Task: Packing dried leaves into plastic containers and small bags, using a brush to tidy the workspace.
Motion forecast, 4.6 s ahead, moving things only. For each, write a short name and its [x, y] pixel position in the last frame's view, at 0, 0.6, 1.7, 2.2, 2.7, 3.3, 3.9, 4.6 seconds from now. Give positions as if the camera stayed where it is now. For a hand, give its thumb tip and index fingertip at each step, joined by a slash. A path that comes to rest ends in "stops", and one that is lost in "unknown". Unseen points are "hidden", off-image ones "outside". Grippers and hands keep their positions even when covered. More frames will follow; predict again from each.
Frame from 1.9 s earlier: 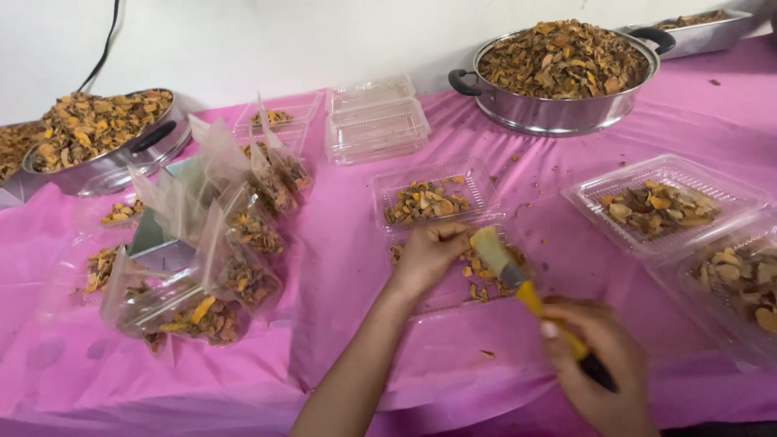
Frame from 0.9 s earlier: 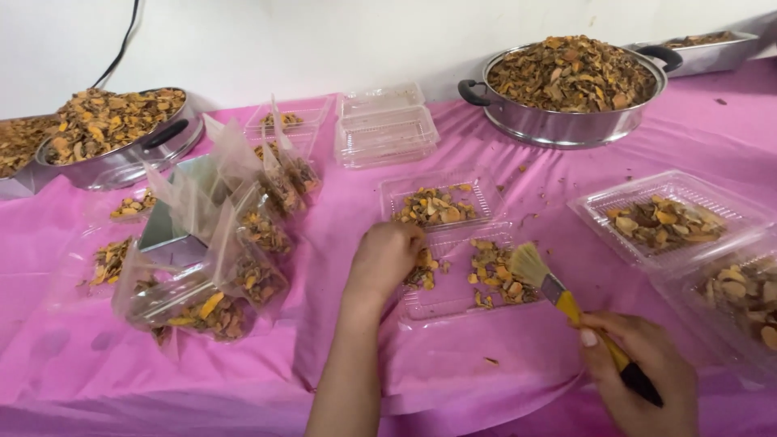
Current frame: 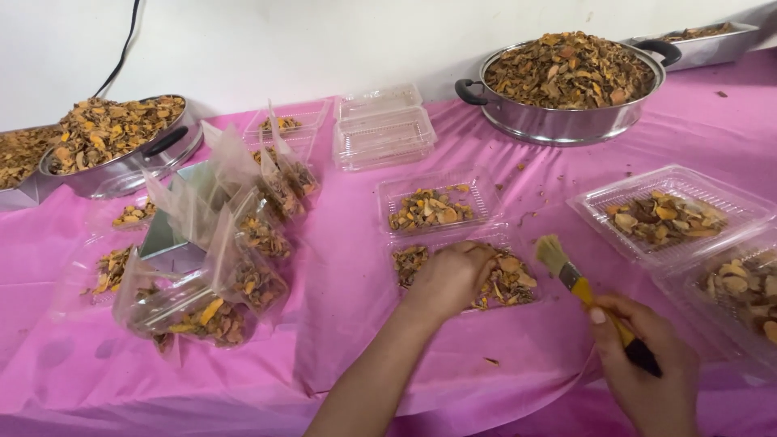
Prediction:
yellow and black paintbrush: [592, 302] [550, 314] [597, 317] [608, 320] [573, 323] [570, 324] [563, 295] [540, 300]
left hand: [486, 267]/[488, 263] [480, 244]/[488, 244] [409, 248]/[416, 242] [494, 290]/[491, 275] [486, 255]/[489, 247] [454, 237]/[459, 230] [466, 299]/[464, 292] [482, 301]/[470, 256]
right hand: [595, 318]/[596, 301] [564, 331]/[557, 318] [601, 329]/[598, 314] [616, 327]/[614, 314] [568, 338]/[563, 326] [570, 338]/[565, 324] [561, 314]/[561, 292] [539, 320]/[538, 299]

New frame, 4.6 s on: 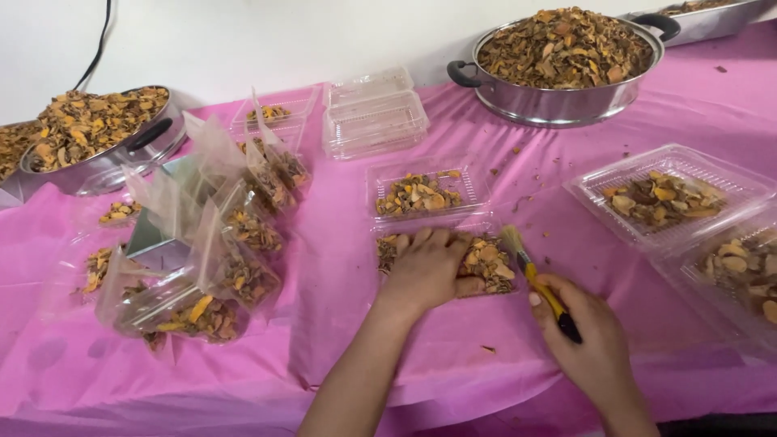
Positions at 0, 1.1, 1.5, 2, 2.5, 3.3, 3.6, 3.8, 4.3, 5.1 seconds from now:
yellow and black paintbrush: [539, 284] [533, 316] [578, 299] [548, 289] [568, 288] [544, 303] [554, 299] [536, 306] [562, 293] [559, 296]
left hand: [480, 286]/[467, 242] [469, 229]/[477, 231] [403, 239]/[406, 231] [472, 273]/[465, 256] [475, 269]/[467, 254] [463, 234]/[473, 221] [461, 232]/[472, 221] [452, 228]/[462, 218] [443, 262]/[440, 240] [517, 295]/[491, 267]
right hand: [537, 304]/[537, 282] [547, 331]/[542, 309] [578, 319]/[578, 296] [545, 314]/[549, 285] [565, 313]/[567, 285] [540, 329]/[532, 302] [548, 323]/[538, 297] [546, 325]/[535, 300] [564, 317]/[564, 290] [559, 322]/[557, 293]

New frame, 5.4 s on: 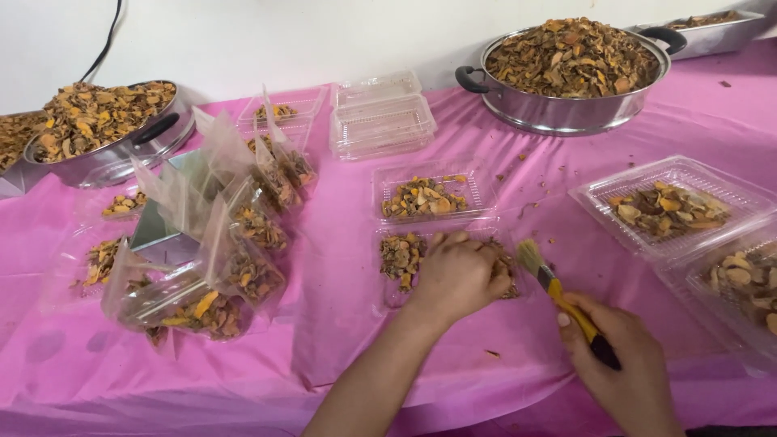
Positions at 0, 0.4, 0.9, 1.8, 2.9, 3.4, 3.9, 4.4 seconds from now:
yellow and black paintbrush: [565, 301] [574, 299] [544, 313] [556, 290] [549, 293] [549, 294] [554, 295] [573, 291]
orange dried leaf piece: hidden hidden hidden hidden hidden [493, 258] [487, 251] [478, 225]
left hand: [503, 275]/[485, 269] [480, 270]/[477, 265] [477, 232]/[480, 208] [516, 289]/[496, 241] [500, 270]/[486, 262] [501, 268]/[480, 251] [488, 259]/[486, 262] [487, 239]/[476, 245]
right hand: [565, 326]/[564, 298] [572, 324]/[575, 295] [562, 334]/[555, 310] [556, 314]/[556, 290] [550, 317]/[547, 293] [548, 317]/[544, 296] [555, 319]/[551, 296] [567, 318]/[564, 295]

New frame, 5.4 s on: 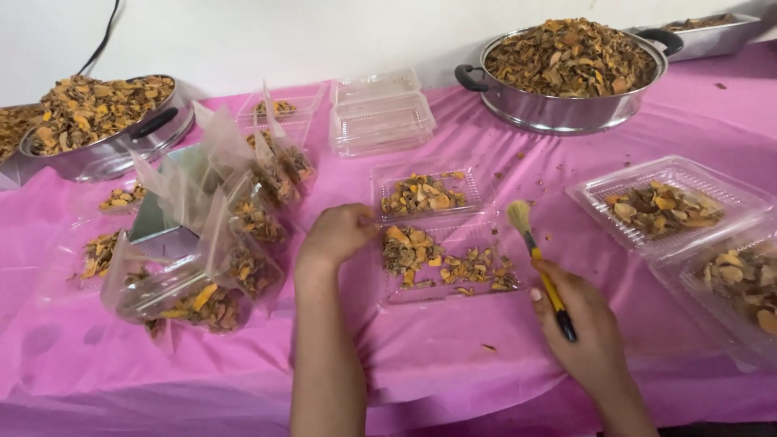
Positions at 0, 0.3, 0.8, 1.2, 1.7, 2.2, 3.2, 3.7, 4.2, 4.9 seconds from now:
yellow and black paintbrush: [541, 269] [544, 267] [538, 271] [536, 272] [561, 278] [565, 304] [575, 300] [574, 311] [547, 299] [557, 316]
left hand: [375, 229]/[385, 229] [419, 243]/[432, 220] [445, 268]/[462, 272] [484, 288]/[474, 256] [478, 251]/[467, 264] [482, 245]/[480, 255] [434, 229]/[433, 237] [457, 267]/[448, 259] [509, 292]/[476, 255] [492, 239]/[496, 242]
right hand: [539, 295]/[539, 261] [538, 294]/[538, 262] [535, 295]/[532, 266] [531, 298]/[530, 267] [557, 303]/[557, 274] [568, 319]/[560, 293] [572, 320]/[565, 297] [577, 326]/[571, 300] [546, 323]/[539, 293] [558, 327]/[548, 304]

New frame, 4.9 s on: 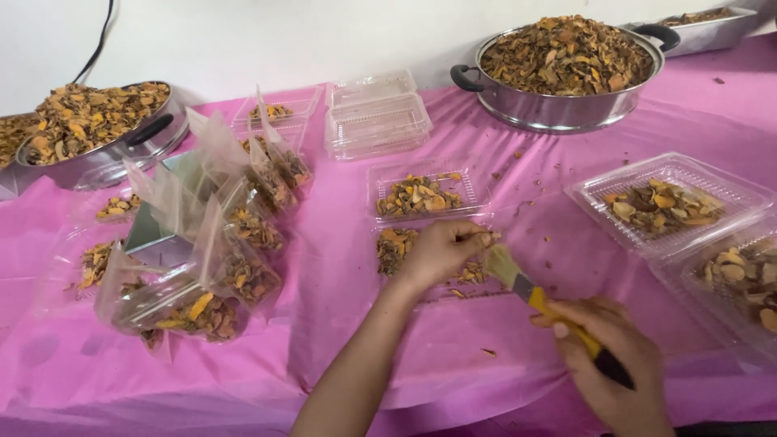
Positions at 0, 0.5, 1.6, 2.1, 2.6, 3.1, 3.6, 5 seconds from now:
yellow and black paintbrush: [555, 316] [575, 289] [542, 295] [547, 294] [550, 303] [562, 298] [541, 296] [550, 298]
left hand: [489, 238]/[494, 241] [409, 224]/[417, 231] [495, 292]/[481, 254] [474, 263]/[474, 272] [479, 232]/[483, 236] [425, 249]/[437, 245] [472, 274]/[473, 274] [433, 224]/[435, 229]
right hand: [556, 327]/[546, 303] [571, 306]/[569, 280] [541, 318]/[532, 288] [546, 315]/[537, 289] [552, 324]/[538, 304] [563, 319]/[554, 296] [540, 318]/[533, 289] [548, 320]/[540, 295]

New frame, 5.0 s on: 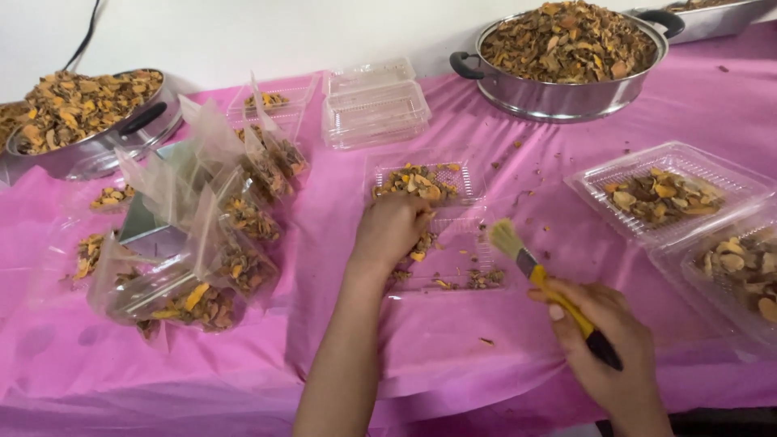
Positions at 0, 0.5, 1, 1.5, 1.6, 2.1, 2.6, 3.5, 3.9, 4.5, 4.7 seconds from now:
yellow and black paintbrush: [551, 291] [542, 295] [534, 290] [531, 290] [532, 290] [529, 288] [531, 289] [553, 306] [560, 303] [600, 291] [617, 286]
open clear clamshell container with dried leaves: [429, 212] [429, 212] [429, 212] [429, 212] [429, 212] [429, 212] [429, 212] [429, 212] [429, 212] [431, 217] [451, 211]
left hand: [434, 217]/[436, 221] [420, 279]/[418, 282] [462, 275]/[457, 279] [496, 295]/[485, 278] [486, 290]/[489, 287] [507, 297]/[495, 290] [497, 301]/[500, 283] [482, 244]/[479, 251] [412, 222]/[422, 214] [370, 200]/[369, 180] [380, 198]/[379, 178]
right hand: [549, 313]/[541, 288] [542, 316]/[535, 285] [536, 315]/[527, 284] [533, 315]/[524, 284] [533, 315]/[523, 283] [529, 313]/[524, 282] [530, 312]/[523, 281] [556, 324]/[541, 301] [561, 325]/[552, 300] [591, 319]/[588, 287] [603, 326]/[610, 280]

